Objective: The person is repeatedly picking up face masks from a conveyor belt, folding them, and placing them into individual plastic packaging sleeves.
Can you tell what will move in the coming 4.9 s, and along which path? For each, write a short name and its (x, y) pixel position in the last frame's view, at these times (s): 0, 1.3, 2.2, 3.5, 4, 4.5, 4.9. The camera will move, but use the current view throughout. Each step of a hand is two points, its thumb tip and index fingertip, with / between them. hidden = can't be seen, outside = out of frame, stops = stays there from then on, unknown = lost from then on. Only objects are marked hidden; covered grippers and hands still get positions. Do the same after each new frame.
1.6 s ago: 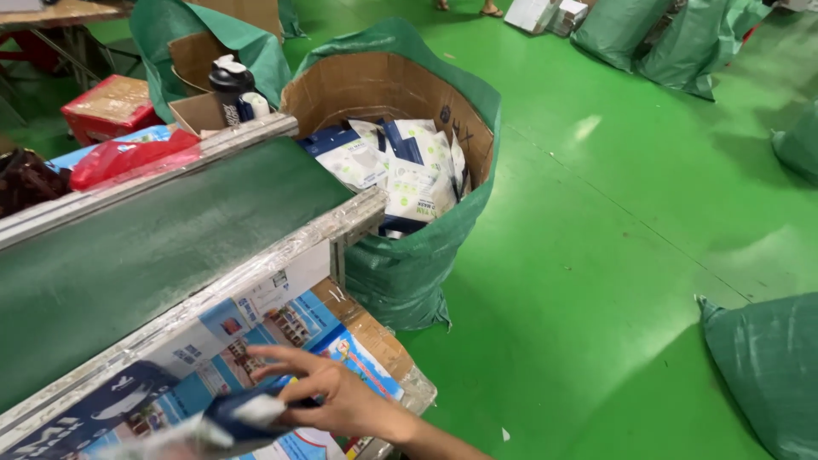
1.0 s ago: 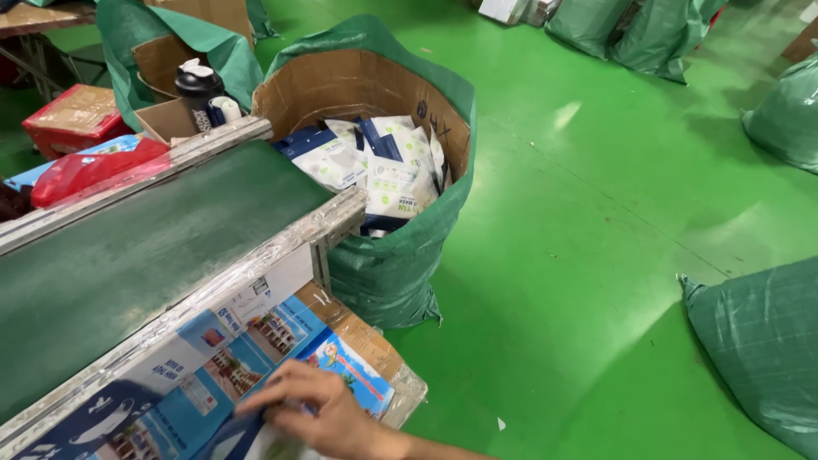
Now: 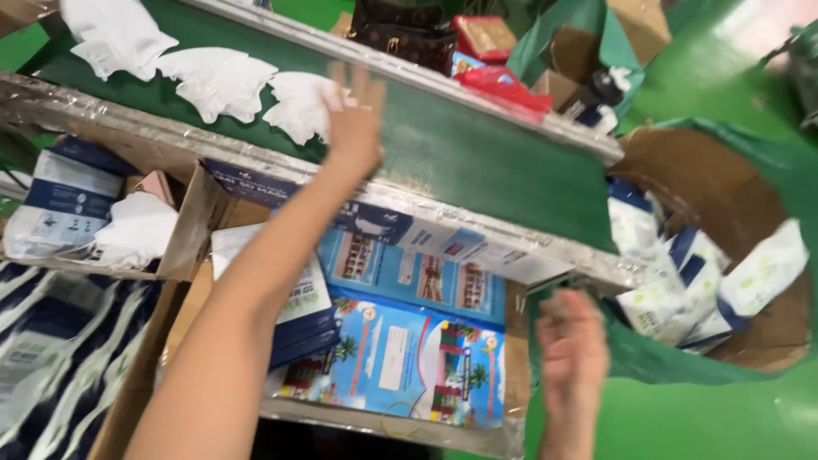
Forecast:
white and navy mask pouch: (763, 271) (708, 320) (708, 320) (708, 320) (708, 320) (708, 320) hidden
stack of white face masks: (304, 105) (417, 326) (351, 302) (462, 299) hidden hidden hidden
white and navy mask pouch: (281, 291) (281, 291) (263, 264) (386, 273) (406, 360) (378, 350) (626, 288)
left hand: (366, 141)/(374, 82) (426, 340)/(426, 315) (280, 319)/(283, 310) (419, 369)/(422, 353) (415, 339)/(420, 322) (393, 339)/(387, 333) (398, 172)/(380, 114)
right hand: (583, 326)/(575, 298) (437, 335)/(452, 299) (357, 311)/(363, 294) (432, 317)/(437, 304) (430, 361)/(426, 333) (455, 349)/(485, 302) (562, 325)/(556, 313)

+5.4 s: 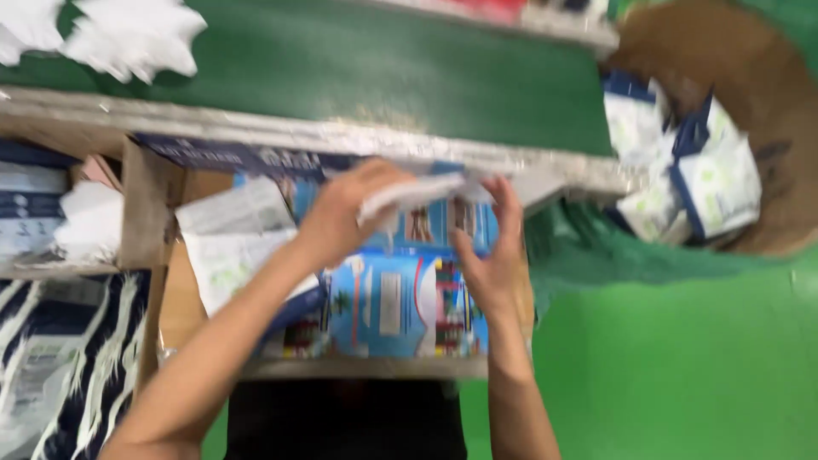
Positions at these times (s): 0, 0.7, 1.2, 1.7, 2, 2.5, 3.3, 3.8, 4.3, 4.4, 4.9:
stack of white face masks: (415, 194) (391, 290) (355, 303) (289, 303) (331, 295) (418, 280) (417, 286) hidden hidden hidden hidden
white and navy mask pouch: (243, 256) (243, 256) (243, 256) (235, 247) (278, 257) (342, 243) (384, 291) (410, 311) (412, 287) (545, 237) (732, 167)
stack of white face masks: hidden hidden hidden hidden hidden hidden (143, 54) (143, 54) (143, 54) (143, 54) (169, 34)
left hand: (389, 201)/(404, 172) (385, 304)/(388, 237) (332, 311)/(334, 294) (272, 313)/(269, 299) (294, 295)/(293, 286) (341, 290)/(315, 267) (367, 276)/(368, 254) (373, 276)/(374, 271) (387, 247)/(385, 245) (360, 181)/(341, 149) (215, 48)/(206, 28)
right hand: (460, 232)/(485, 190) (382, 313)/(414, 243) (388, 303)/(387, 281) (299, 298)/(305, 279) (337, 293)/(343, 281) (404, 275)/(410, 259) (432, 303)/(425, 286) (465, 282)/(467, 259) (435, 294)/(448, 266) (541, 267)/(537, 247) (502, 268)/(497, 254)

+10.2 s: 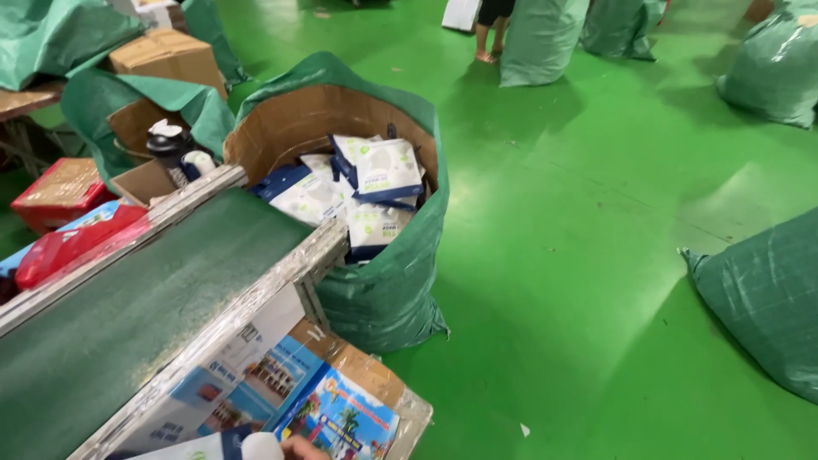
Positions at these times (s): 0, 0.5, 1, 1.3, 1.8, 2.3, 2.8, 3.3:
white and navy mask pouch: hidden outside outside outside (317, 236) (297, 196) stops

